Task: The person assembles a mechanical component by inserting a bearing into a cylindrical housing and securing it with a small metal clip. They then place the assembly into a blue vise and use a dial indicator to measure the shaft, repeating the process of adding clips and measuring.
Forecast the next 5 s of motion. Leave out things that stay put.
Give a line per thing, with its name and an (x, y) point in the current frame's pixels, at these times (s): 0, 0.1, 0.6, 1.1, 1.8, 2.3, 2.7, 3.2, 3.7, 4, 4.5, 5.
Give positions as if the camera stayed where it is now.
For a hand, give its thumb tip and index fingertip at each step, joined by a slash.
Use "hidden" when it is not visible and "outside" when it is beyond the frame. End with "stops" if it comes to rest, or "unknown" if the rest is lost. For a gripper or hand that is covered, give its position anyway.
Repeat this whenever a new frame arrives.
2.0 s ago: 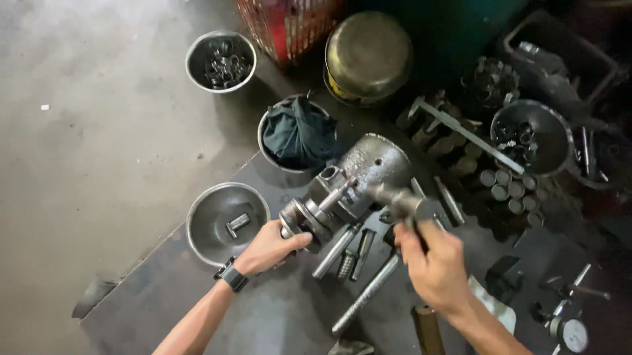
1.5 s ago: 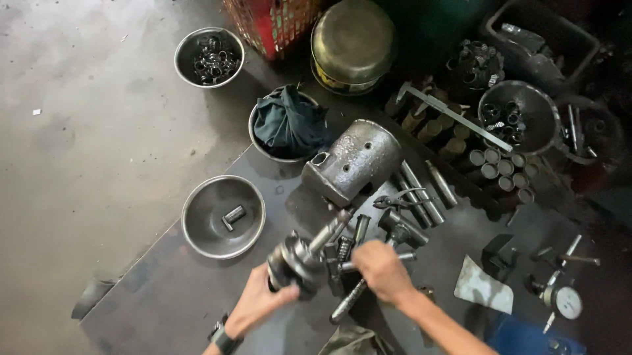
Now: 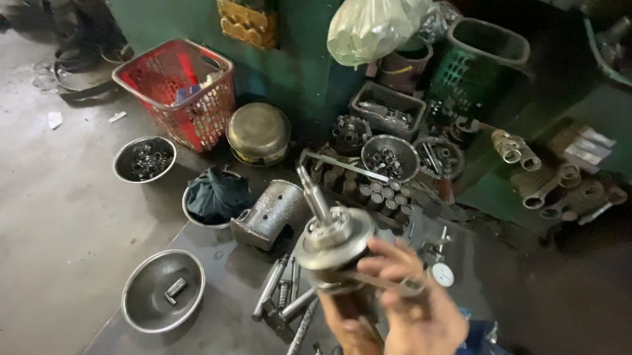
steel crankshaft with bearing and connecting rod: (339, 247) (367, 247) (540, 341) (527, 343) (486, 338) (485, 334) outside outside stops
left hand: outside/(363, 327) (413, 341)/(365, 273) outside/(482, 308) outside/(481, 338) (442, 340)/(443, 332) (444, 336)/(436, 323) (476, 353)/(447, 325) (472, 353)/(444, 329) (471, 353)/(444, 327) (468, 351)/(442, 327) (469, 351)/(443, 327) (444, 343)/(438, 321)
right hand: (381, 292)/(383, 276) (442, 256)/(433, 242) outside/(621, 341) (608, 353)/(576, 336) (527, 327)/(514, 326) (527, 334)/(511, 333) outside outside outside outside outside outside

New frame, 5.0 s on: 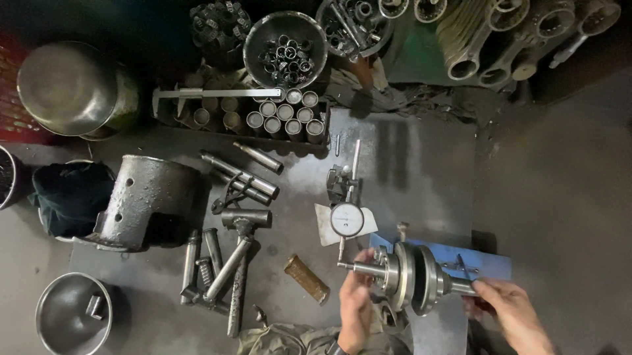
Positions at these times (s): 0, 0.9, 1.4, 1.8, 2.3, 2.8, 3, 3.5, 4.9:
steel crankshaft with bearing and connecting rod: (412, 278) (418, 295) (416, 294) (417, 297) (417, 295) (414, 292) (413, 296) (411, 292) (407, 283)
left hand: (362, 287)/(366, 250) (341, 201)/(337, 165) (343, 199)/(337, 165) (343, 201)/(338, 165) (343, 200)/(336, 164) (344, 201)/(337, 165) (341, 200)/(337, 164) (344, 202)/(339, 170) (328, 227)/(319, 203)
right hand: (481, 285)/(472, 289) (479, 309)/(476, 295) (479, 313)/(475, 297) (491, 304)/(479, 305) (492, 305)/(478, 300) (471, 314)/(469, 287) (495, 309)/(483, 312) (476, 319)/(473, 286) (470, 306)/(466, 285)

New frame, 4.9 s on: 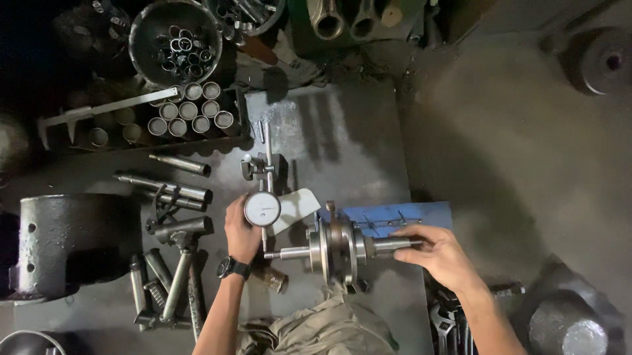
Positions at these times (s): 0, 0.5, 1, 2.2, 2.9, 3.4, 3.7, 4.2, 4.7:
steel crankshaft with bearing and connecting rod: (339, 249) (332, 251) (333, 250) (335, 245) (360, 267) (360, 267) (360, 267) (364, 259) (356, 249)
dial indicator on magnetic stand: (263, 197) (257, 197) (257, 197) (257, 197) (259, 198) (258, 187) (254, 194) (245, 224) (250, 217)
left hand: (261, 215)/(245, 194) (240, 239)/(241, 235) (292, 255)/(299, 241) (248, 241)/(240, 231) (249, 191)/(245, 156) (267, 188)/(238, 158) (256, 196)/(228, 174) (252, 222)/(219, 203) (250, 224)/(221, 205)
right hand: (398, 254)/(393, 236) (391, 242)/(386, 252) (393, 243)/(388, 245) (433, 227)/(412, 229) (430, 276)/(414, 283) (444, 283)/(428, 288) (442, 282)/(430, 286) (436, 260)/(428, 263) (439, 228)/(433, 231)

